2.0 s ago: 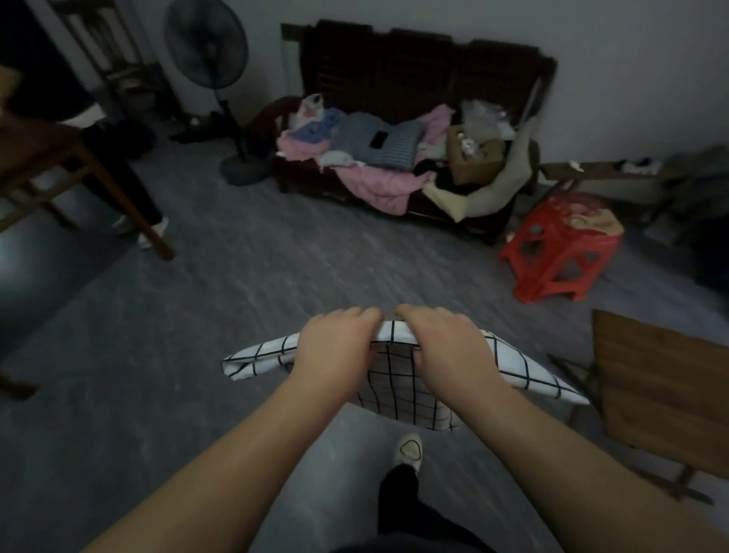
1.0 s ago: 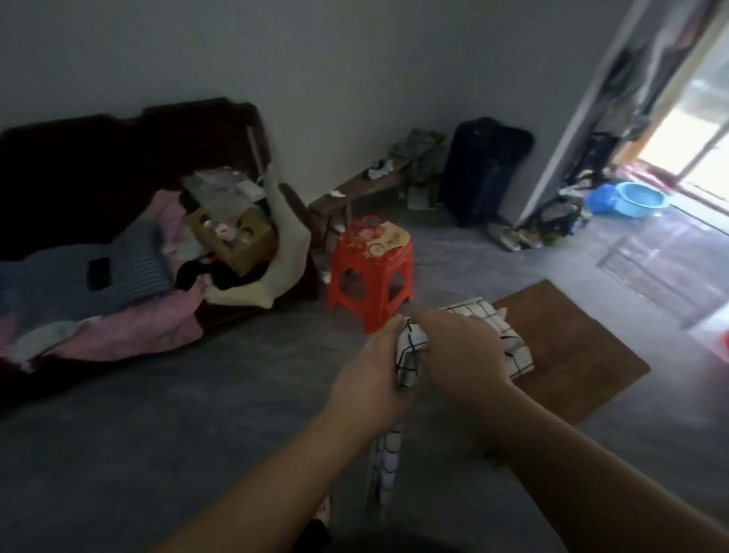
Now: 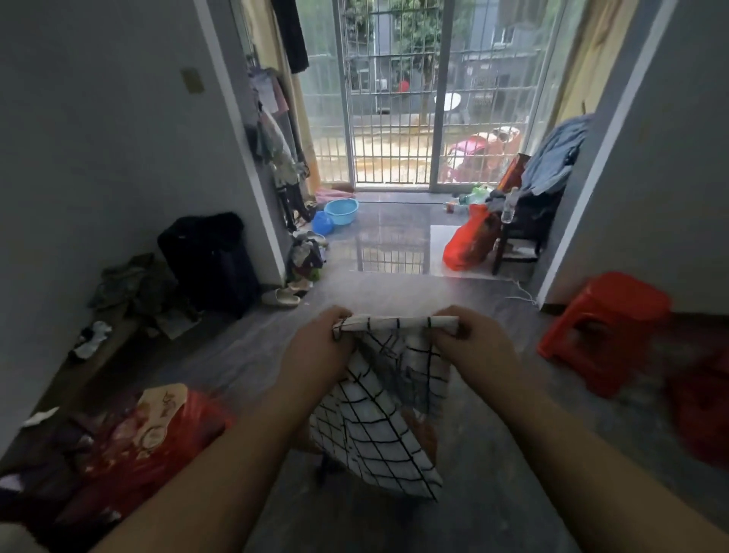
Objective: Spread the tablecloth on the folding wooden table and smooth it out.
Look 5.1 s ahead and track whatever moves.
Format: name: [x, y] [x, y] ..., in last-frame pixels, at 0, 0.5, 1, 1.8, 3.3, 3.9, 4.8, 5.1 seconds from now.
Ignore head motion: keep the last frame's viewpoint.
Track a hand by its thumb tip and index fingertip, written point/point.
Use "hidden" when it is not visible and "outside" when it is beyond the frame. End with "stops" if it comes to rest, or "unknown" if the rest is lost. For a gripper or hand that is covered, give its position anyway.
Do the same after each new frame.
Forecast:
white tablecloth with black grid: [382, 405] [422, 252] [391, 210] [393, 176] [375, 198] [342, 201] [280, 209] [287, 222]
left hand: [352, 328]/[357, 327] [388, 224]/[390, 223] [366, 57]/[361, 56] [326, 30]/[332, 39] [353, 66]/[351, 67] [256, 106]/[244, 103] [198, 108]/[198, 106] [207, 120]/[201, 123]
right hand: [428, 331]/[428, 335] [449, 159]/[446, 172] [372, 72]/[379, 78] [437, 64]/[433, 64] [410, 114]/[408, 112] [405, 93]/[403, 104] [374, 89]/[376, 91] [382, 120]/[383, 126]

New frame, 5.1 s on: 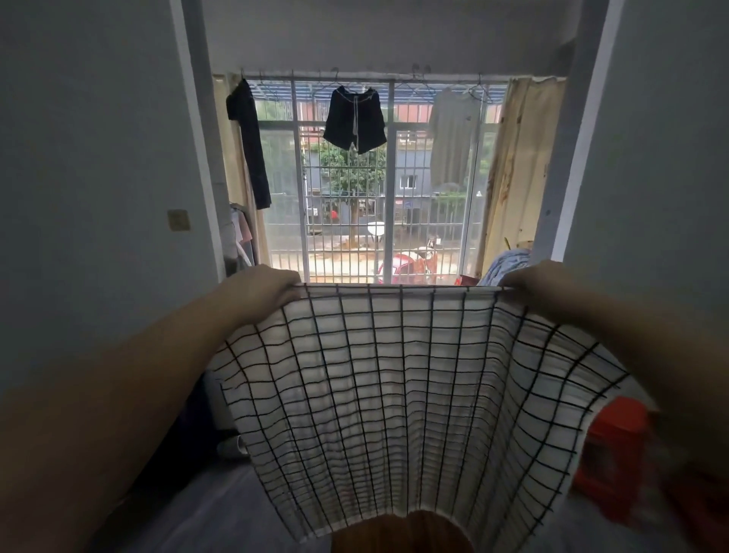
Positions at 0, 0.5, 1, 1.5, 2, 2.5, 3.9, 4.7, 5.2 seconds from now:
white tablecloth with black grid: [404, 405] [423, 409] [426, 360] [423, 320] [426, 293] [419, 339] [414, 474] outside outside
left hand: [299, 292]/[289, 294] [316, 296]/[321, 298] [338, 268]/[337, 274] [341, 230]/[343, 233] [343, 220]/[346, 222] [347, 303]/[338, 307] [329, 523]/[335, 511] outside outside
right hand: [502, 297]/[502, 301] [529, 303]/[524, 306] [494, 276]/[487, 279] [483, 238]/[477, 237] [501, 224]/[491, 220] [496, 310]/[484, 305] [515, 502]/[508, 497] outside outside

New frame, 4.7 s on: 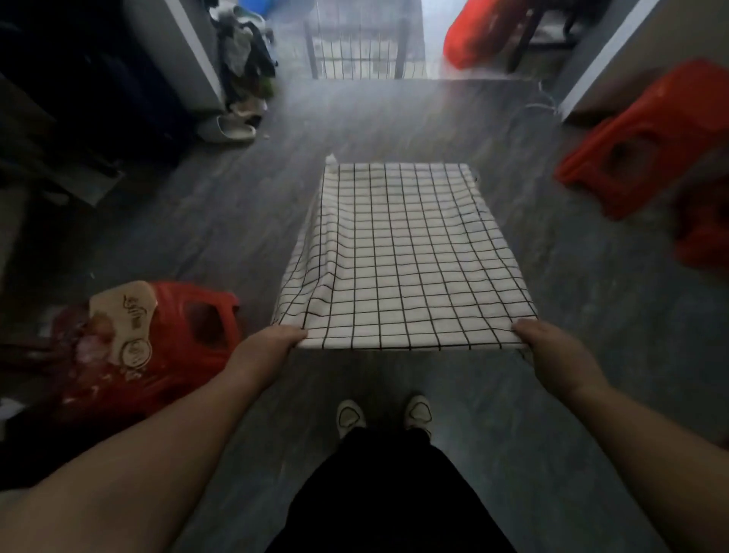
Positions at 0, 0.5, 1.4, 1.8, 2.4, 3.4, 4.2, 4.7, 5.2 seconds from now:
white tablecloth with black grid: [401, 251] [388, 280] [402, 260] [418, 257] [414, 253] [419, 258] [411, 251] [403, 247] [375, 260]
left hand: [305, 351]/[307, 335] [319, 407]/[321, 376] [409, 367]/[409, 338] [459, 348]/[464, 321] [474, 346]/[487, 318] [470, 339]/[483, 323] [451, 350]/[463, 322] [388, 364]/[384, 333] [293, 375]/[284, 357]
right hand: [531, 356]/[515, 331] [481, 405]/[465, 380] [466, 383]/[469, 357] [503, 374]/[505, 355] [495, 349]/[494, 328] [512, 374]/[513, 365] [483, 349]/[479, 327] [425, 344]/[417, 319] [330, 340]/[322, 316]

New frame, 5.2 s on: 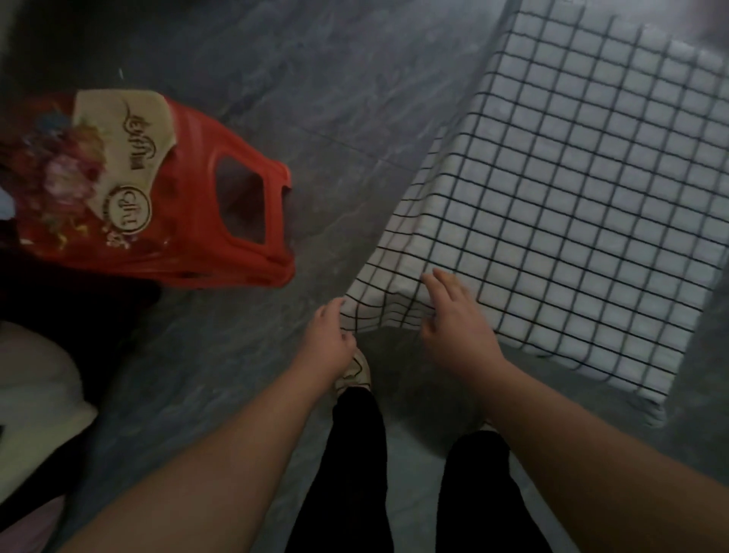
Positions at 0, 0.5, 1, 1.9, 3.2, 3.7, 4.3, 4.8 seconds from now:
white tablecloth with black grid: [575, 205] [554, 198] [549, 196] [598, 198] [613, 194] [606, 195] [612, 189] [598, 183]
left hand: [347, 334]/[340, 299] [352, 285]/[356, 287] [340, 284]/[334, 264] [406, 296]/[400, 229] [485, 329]/[483, 326] [597, 379]/[622, 351] [560, 303]/[571, 268] [555, 290]/[573, 261]
right hand: [428, 311]/[429, 266] [414, 309]/[411, 265] [424, 312]/[413, 266] [459, 315]/[459, 262] [662, 391]/[650, 389] [654, 383]/[658, 375] [690, 341]/[695, 327] [690, 315]/[698, 306]

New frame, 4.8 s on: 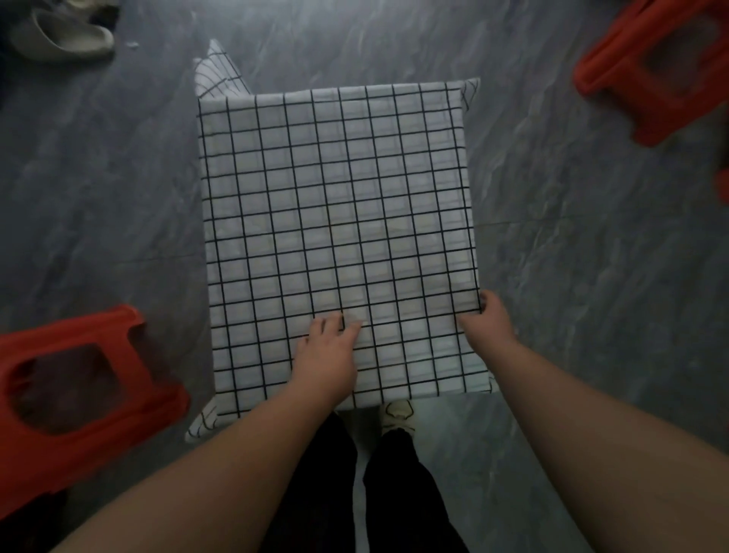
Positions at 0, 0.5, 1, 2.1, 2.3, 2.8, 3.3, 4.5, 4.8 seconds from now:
left hand: [346, 354]/[355, 316] [272, 364]/[277, 296] unknown
right hand: [462, 315]/[467, 302] [544, 377]/[542, 321] unknown

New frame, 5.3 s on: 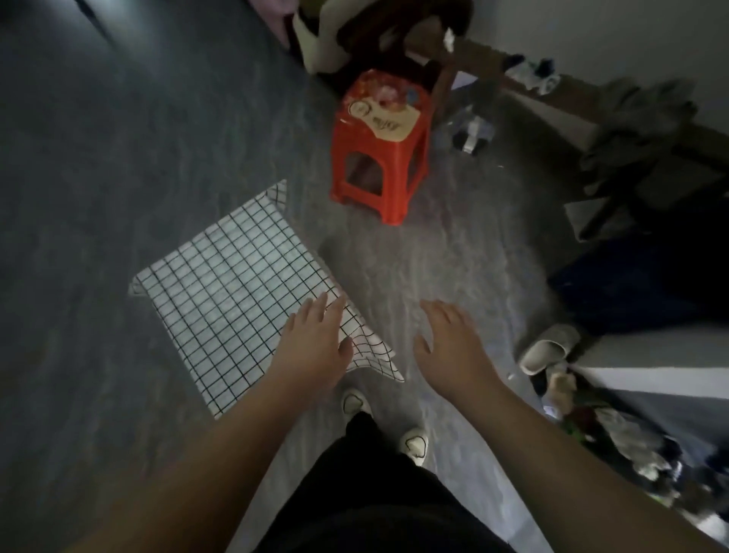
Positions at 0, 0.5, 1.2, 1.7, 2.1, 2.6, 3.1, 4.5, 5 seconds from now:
white tablecloth with black grid: [239, 296] [239, 296] [266, 314] [262, 316] [261, 312] [253, 310] [252, 303] [240, 310] [241, 308]
left hand: [350, 332]/[339, 289] [356, 323]/[349, 295] [355, 334]/[356, 311] [350, 335]/[355, 310] [350, 334]/[354, 311] [352, 334]/[352, 304] [351, 323]/[339, 302] [225, 431]/[217, 417] [229, 425]/[230, 410]
right hand: [417, 332]/[425, 300] [399, 318]/[400, 305] [377, 342]/[374, 356] [407, 321]/[404, 311] [375, 344]/[372, 318] [357, 329]/[355, 319] [362, 332]/[354, 320] [242, 418]/[224, 402] [248, 420]/[222, 406]

